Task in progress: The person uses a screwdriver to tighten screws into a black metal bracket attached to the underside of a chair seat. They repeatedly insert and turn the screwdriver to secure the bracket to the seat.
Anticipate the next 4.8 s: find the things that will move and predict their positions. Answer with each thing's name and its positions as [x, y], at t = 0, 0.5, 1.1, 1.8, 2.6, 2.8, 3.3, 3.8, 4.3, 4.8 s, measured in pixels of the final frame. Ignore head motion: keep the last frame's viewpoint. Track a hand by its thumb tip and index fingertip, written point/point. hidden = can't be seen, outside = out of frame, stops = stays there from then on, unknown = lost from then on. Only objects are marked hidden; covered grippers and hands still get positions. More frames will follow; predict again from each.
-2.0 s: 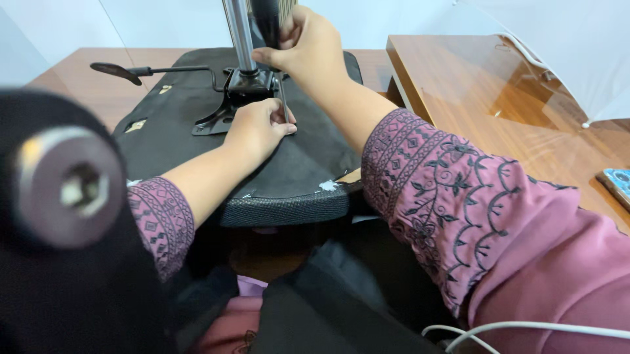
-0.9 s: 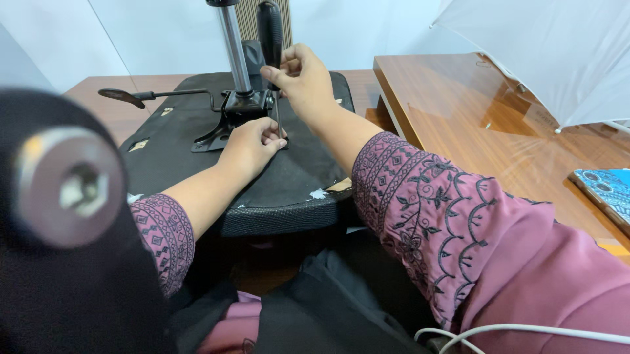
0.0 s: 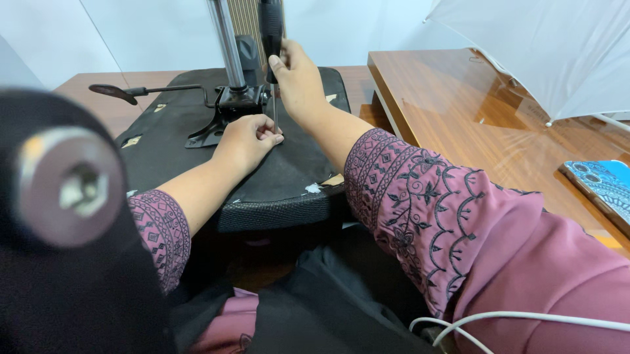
black-handled screwdriver: [273, 61] [281, 60] [278, 60] [277, 61] [276, 61] [278, 61] [275, 62] [263, 60] [233, 136] [235, 156]
left hand: [280, 140]/[275, 137] [279, 140]/[272, 136] [260, 134]/[270, 127] [262, 137]/[273, 128] [258, 138]/[274, 129] [260, 138]/[274, 130] [275, 135]/[275, 132] [268, 128]/[270, 129] [225, 102]/[246, 111] [246, 136]/[258, 142]
right hand: [269, 57]/[274, 42] [276, 58]/[287, 33] [268, 70]/[287, 32] [273, 72]/[289, 41] [270, 59]/[284, 34] [265, 56]/[287, 25] [268, 61]/[278, 46] [260, 68]/[265, 40] [243, 136]/[229, 123] [272, 140]/[278, 134]

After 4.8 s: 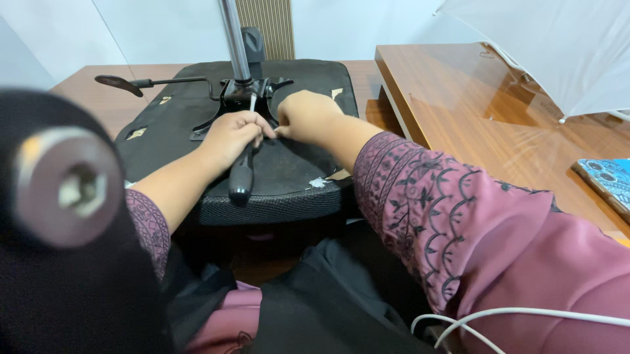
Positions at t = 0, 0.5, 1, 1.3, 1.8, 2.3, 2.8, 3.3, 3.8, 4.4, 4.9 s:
right hand: [283, 134]/[289, 128] [281, 135]/[286, 129] [288, 133]/[280, 135] [282, 134]/[290, 126] [294, 131]/[284, 132] [291, 133]/[281, 134] [280, 133]/[282, 127] [279, 130]/[271, 125] [279, 129]/[272, 128] [281, 127]/[284, 124] [275, 137]/[284, 131]

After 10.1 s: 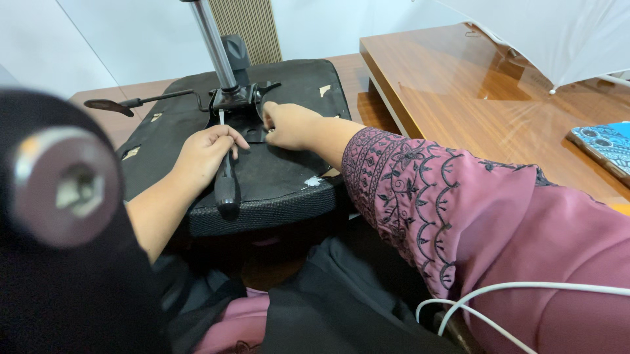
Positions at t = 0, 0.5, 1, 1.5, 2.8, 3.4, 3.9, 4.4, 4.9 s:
right hand: [269, 138]/[272, 128] [272, 138]/[267, 132] [272, 138]/[267, 134] [272, 136]/[270, 126] [267, 132]/[270, 119] [269, 133]/[271, 117] [268, 132]/[266, 120] [263, 132]/[266, 121] [268, 126]/[254, 116]

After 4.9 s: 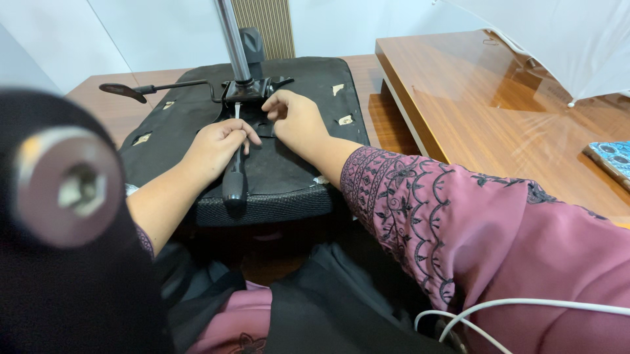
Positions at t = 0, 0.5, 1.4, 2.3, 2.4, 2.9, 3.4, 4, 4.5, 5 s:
right hand: [280, 120]/[267, 109] [276, 122]/[272, 111] [280, 123]/[263, 111] [275, 124]/[260, 103] [273, 125]/[272, 107] [279, 123]/[270, 100] [279, 127]/[271, 109] [277, 124]/[274, 114] [270, 139]/[274, 117] [280, 127]/[261, 113]

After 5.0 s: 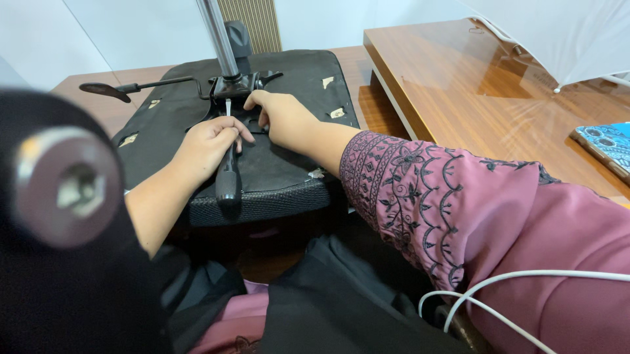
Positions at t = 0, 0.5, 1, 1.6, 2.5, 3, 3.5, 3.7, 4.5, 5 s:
black-handled screwdriver: [229, 156] [229, 157] [229, 156] [230, 158] [221, 136] [227, 144] [213, 134] [216, 139] [214, 147] [214, 147]
small silver screw: hidden hidden hidden hidden hidden [247, 121] [245, 119] [240, 118] [203, 124] hidden
left hand: [236, 133]/[249, 142] [235, 132]/[249, 141] [236, 133]/[249, 142] [236, 132]/[249, 141] [223, 110]/[231, 116] [231, 121]/[225, 113] [208, 113]/[205, 109] [216, 116]/[200, 103] [206, 123]/[203, 113] [89, 131]/[83, 131]
right hand: [271, 122]/[252, 107] [272, 124]/[260, 114] [270, 119]/[267, 103] [271, 116]/[263, 105] [270, 104]/[250, 86] [246, 115]/[253, 111] [251, 123]/[250, 119] [245, 124]/[245, 118] [202, 112]/[206, 115] [187, 146]/[185, 118]

